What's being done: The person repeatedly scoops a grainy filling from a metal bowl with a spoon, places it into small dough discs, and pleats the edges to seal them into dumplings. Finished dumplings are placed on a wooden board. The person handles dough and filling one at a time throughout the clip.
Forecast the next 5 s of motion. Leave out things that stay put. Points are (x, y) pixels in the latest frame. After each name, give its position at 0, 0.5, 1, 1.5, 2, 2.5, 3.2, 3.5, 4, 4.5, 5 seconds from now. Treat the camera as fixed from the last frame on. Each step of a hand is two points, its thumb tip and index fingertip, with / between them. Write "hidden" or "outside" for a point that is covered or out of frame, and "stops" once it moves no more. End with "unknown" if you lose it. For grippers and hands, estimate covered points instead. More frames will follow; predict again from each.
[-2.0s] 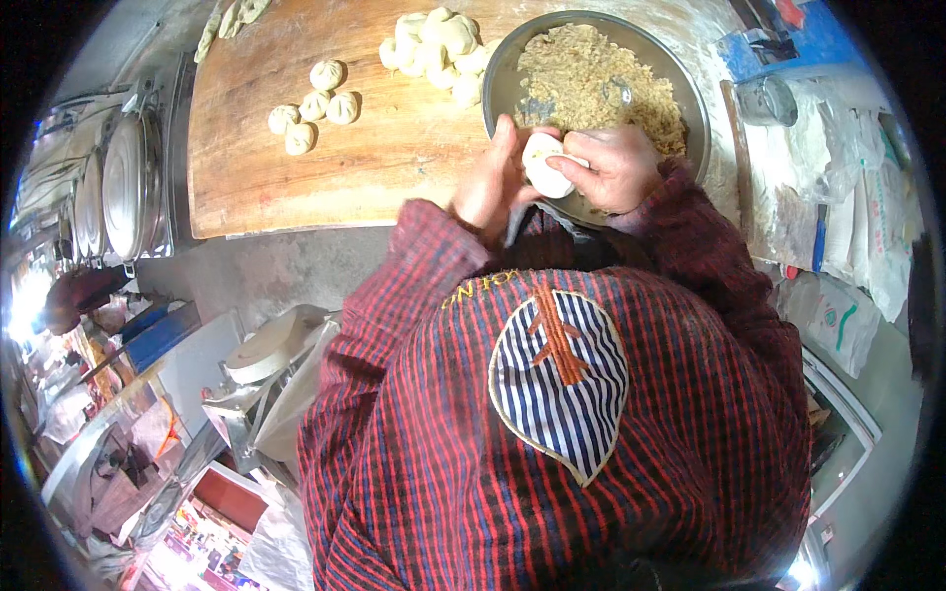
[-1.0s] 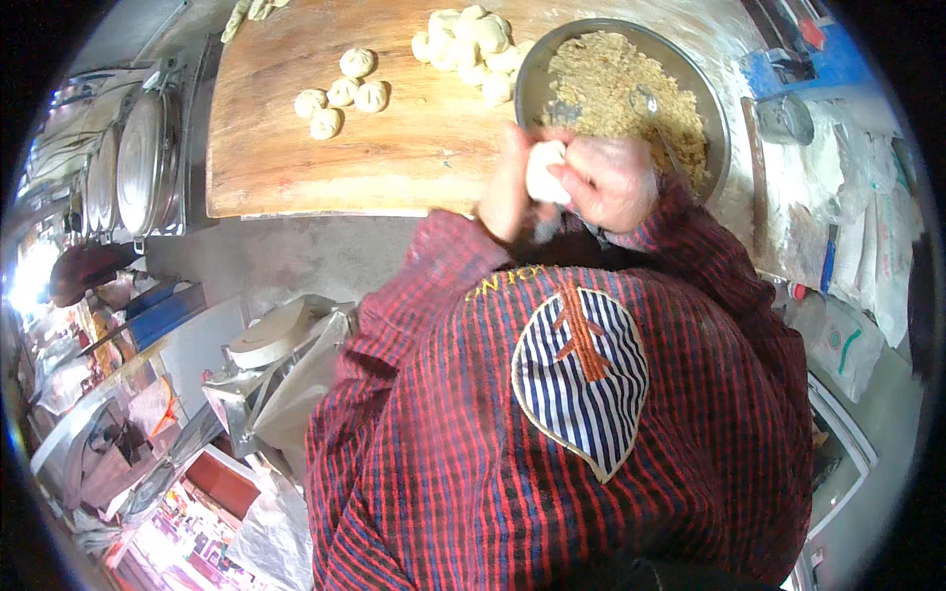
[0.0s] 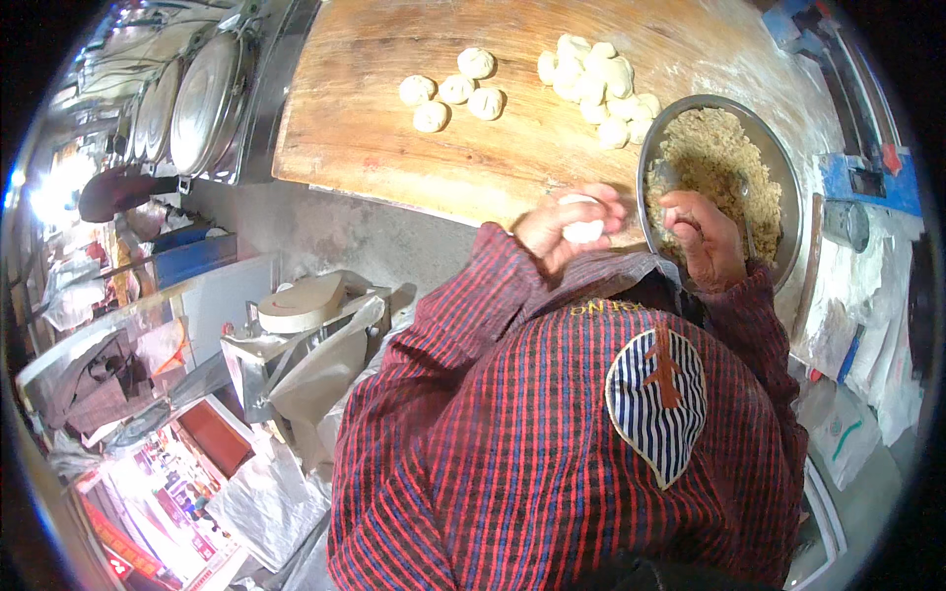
white pleated dumpling: (581, 219) (432, 59) stops
white dumpling dough: hidden hidden (568, 84) (636, 146) (661, 211) (665, 235) (639, 230) (616, 230) (644, 244) (644, 240) (689, 194)
metal spoon: (743, 204) (743, 204) (743, 204) (743, 204) (743, 204) (743, 204) (742, 204) (736, 195) (724, 269) (709, 283) (741, 199)
left hand: (600, 207)/(611, 197) (441, 43)/(431, 38) (553, 101)/(542, 70) (637, 170)/(635, 119) (658, 213)/(659, 189) (660, 239)/(656, 214) (632, 205)/(648, 199) (621, 206)/(635, 206) (645, 219)/(662, 224) (641, 210)/(665, 221) (679, 159)/(703, 166)
right hand: (668, 228)/(667, 204) (682, 251)/(686, 241) (673, 253)/(678, 243) (668, 194)/(669, 161) (667, 213)/(662, 196) (663, 243)/(653, 237) (740, 244)/(755, 239) (745, 232)/(756, 224) (747, 306)/(740, 281) (730, 313)/(723, 305) (761, 250)/(748, 217)

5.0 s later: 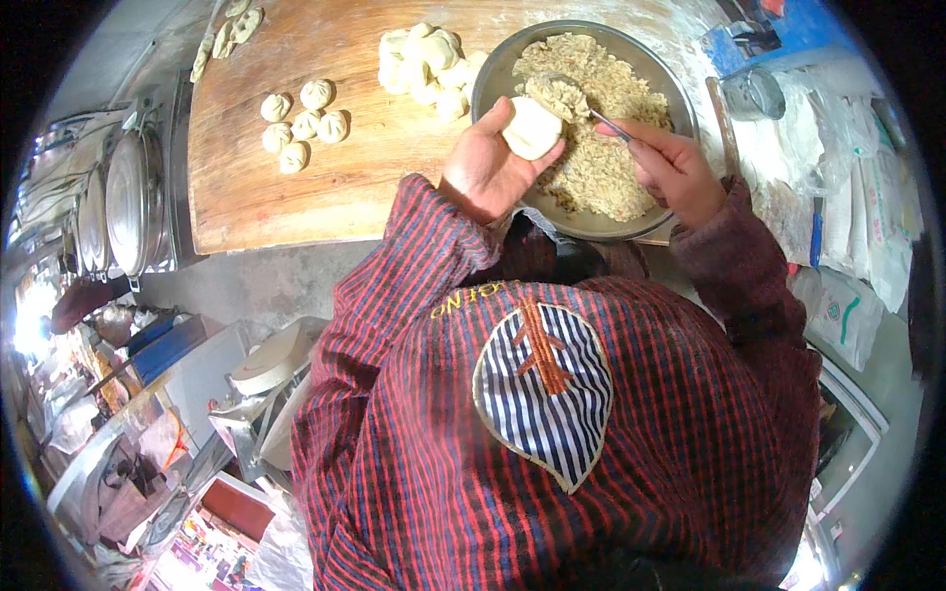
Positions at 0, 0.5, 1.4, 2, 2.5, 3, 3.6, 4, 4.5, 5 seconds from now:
white dumpling dough: (531, 129) (535, 120) (475, 156) (526, 137) (548, 129) (550, 138) (537, 143) (541, 132) (543, 137) (553, 139)
metal spoon: (584, 108) (549, 121) (574, 191) (590, 137) (576, 103) (598, 97) (626, 91) stops
left hand: (501, 99)/(536, 95) (498, 92)/(544, 83) (442, 128)/(479, 119) (501, 108)/(535, 105) (524, 98)/(552, 92) (536, 120)/(561, 104) (514, 109)/(557, 98) (495, 98)/(552, 93) (519, 111)/(554, 96) (549, 128)/(555, 106)
right hand: (630, 151)/(603, 124) (605, 181)/(580, 129) (620, 217)/(587, 194) (644, 165)/(612, 145) (626, 176)/(607, 132) (649, 140)/(645, 106) (538, 111)/(518, 80) (530, 109)/(526, 54) (576, 150)/(576, 92) (573, 149)/(577, 130)

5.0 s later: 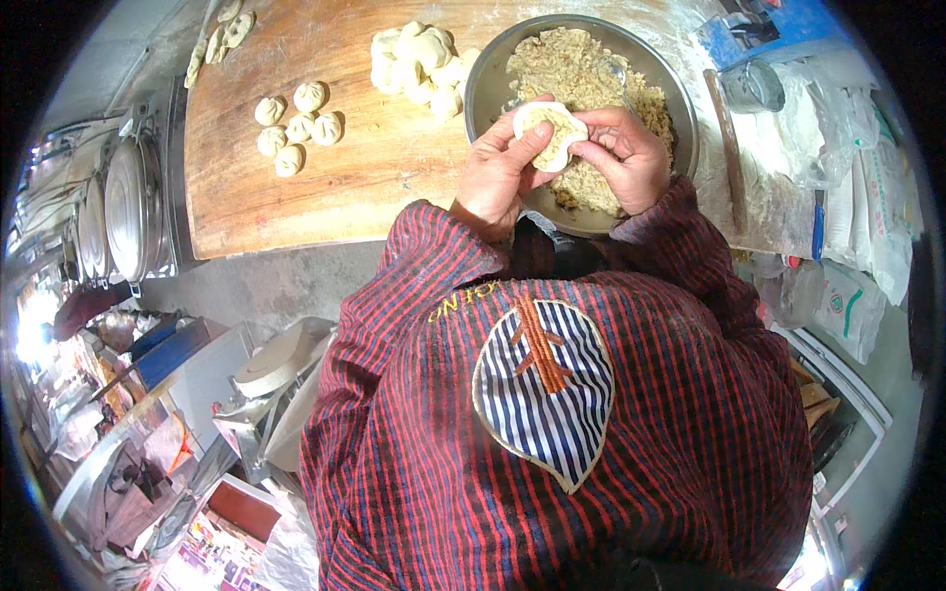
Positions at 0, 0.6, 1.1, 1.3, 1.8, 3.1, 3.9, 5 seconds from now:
white dumpling dough: (548, 136) (555, 155) (548, 160) (540, 181) (534, 163) (527, 187) (486, 211) (387, 145)
left hand: (543, 125)/(549, 102) (545, 133)/(560, 122) (544, 151)/(564, 143) (537, 177)/(549, 156) (531, 150)/(524, 106) (485, 166)/(532, 164) (428, 162)/(503, 192) (372, 119)/(399, 122)
right hand: (568, 146)/(572, 127) (573, 143)/(577, 136) (562, 155)/(574, 147) (553, 198)/(558, 165) (546, 162)/(554, 141) (520, 177)/(539, 161) (482, 221)/(490, 198) (511, 145)/(504, 120)

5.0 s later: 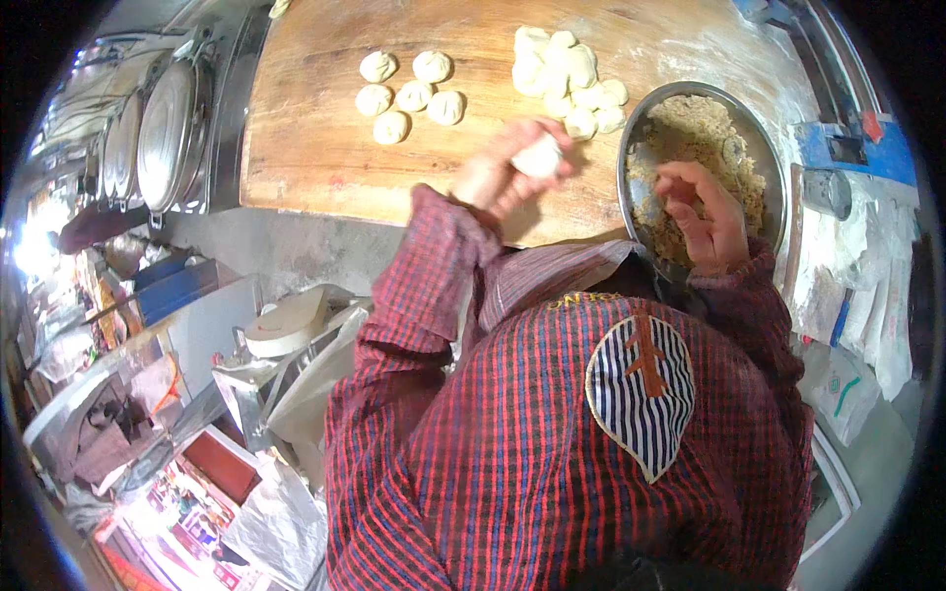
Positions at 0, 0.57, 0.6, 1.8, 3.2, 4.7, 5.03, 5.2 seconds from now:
white dumpling dough: (537, 155) (454, 42) stops
white dumpling dough: hidden hidden hidden (636, 227) (602, 229) (647, 198) (679, 190) (683, 191)
metal spoon: (730, 165) (730, 165) (730, 165) (730, 165) (741, 181) (738, 229) (724, 206) (738, 215)
left hand: (533, 124)/(557, 137) (523, 88)/(541, 59) (526, 92)/(541, 61) (640, 228)/(636, 217) (602, 199)/(623, 204) (633, 163)/(663, 171) (661, 144)/(694, 158) (665, 146)/(697, 162)
right hand: (666, 205)/(665, 179) (667, 238)/(670, 228) (665, 238)/(669, 229) (649, 232)/(644, 215) (731, 202)/(743, 206) (741, 245)/(724, 224) (722, 251)/(718, 206) (728, 252)/(726, 214)

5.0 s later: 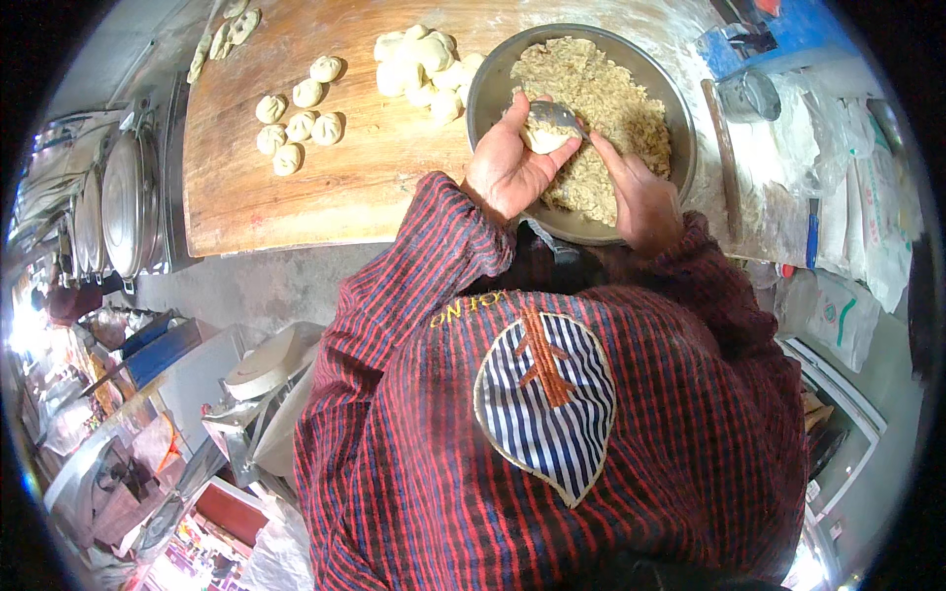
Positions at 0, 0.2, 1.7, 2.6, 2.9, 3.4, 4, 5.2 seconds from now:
white dumpling dough: (548, 133) (549, 132) (537, 138) (524, 142) (530, 155) (527, 165) (516, 168) (478, 194)
metal spoon: (569, 121) (575, 120) (610, 110) stops
left hand: (514, 94)/(556, 96) (514, 94)/(556, 97) (531, 118)/(555, 98) (510, 122)/(532, 105) (533, 143)/(546, 123) (522, 155)/(538, 137) (508, 152)/(530, 139) (432, 132)/(495, 157)
right hand: (621, 183)/(598, 135) (620, 179)/(603, 139) (544, 141)/(538, 89) (548, 162)/(541, 114) (544, 162)/(545, 139) (542, 178)/(548, 164) (526, 186)/(525, 169) (473, 201)/(483, 189)

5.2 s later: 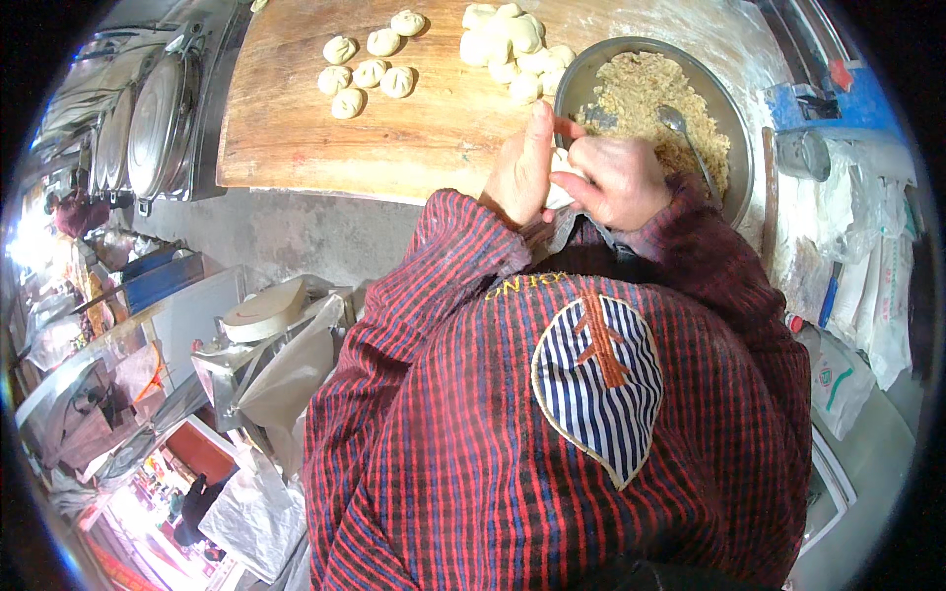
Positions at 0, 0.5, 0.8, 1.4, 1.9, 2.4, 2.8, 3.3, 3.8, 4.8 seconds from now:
white dumpling dough: (562, 179) (553, 173) (537, 213) (392, 119) (348, 106) (315, 99) stops
small dough disc: hidden hidden hidden hidden hidden (502, 67) (529, 85) (579, 139) (587, 152) (585, 154)
left hand: (529, 107)/(576, 149) (521, 116)/(574, 154) (529, 124)/(567, 210) (391, 103)/(404, 96) (344, 77)/(323, 66) (518, 88)/(489, 52) (497, 56)/(537, 62) (574, 150)/(577, 121) (586, 179)/(575, 133) (581, 154)/(576, 144)
right hand: (555, 185)/(566, 175) (548, 180)/(558, 167) (528, 202)/(549, 186) (602, 175)/(603, 170) (600, 182)/(604, 177) (596, 183)/(602, 181) (604, 154)/(607, 136) (592, 158)/(585, 134) (603, 157)/(582, 136) (604, 156)/(593, 143)

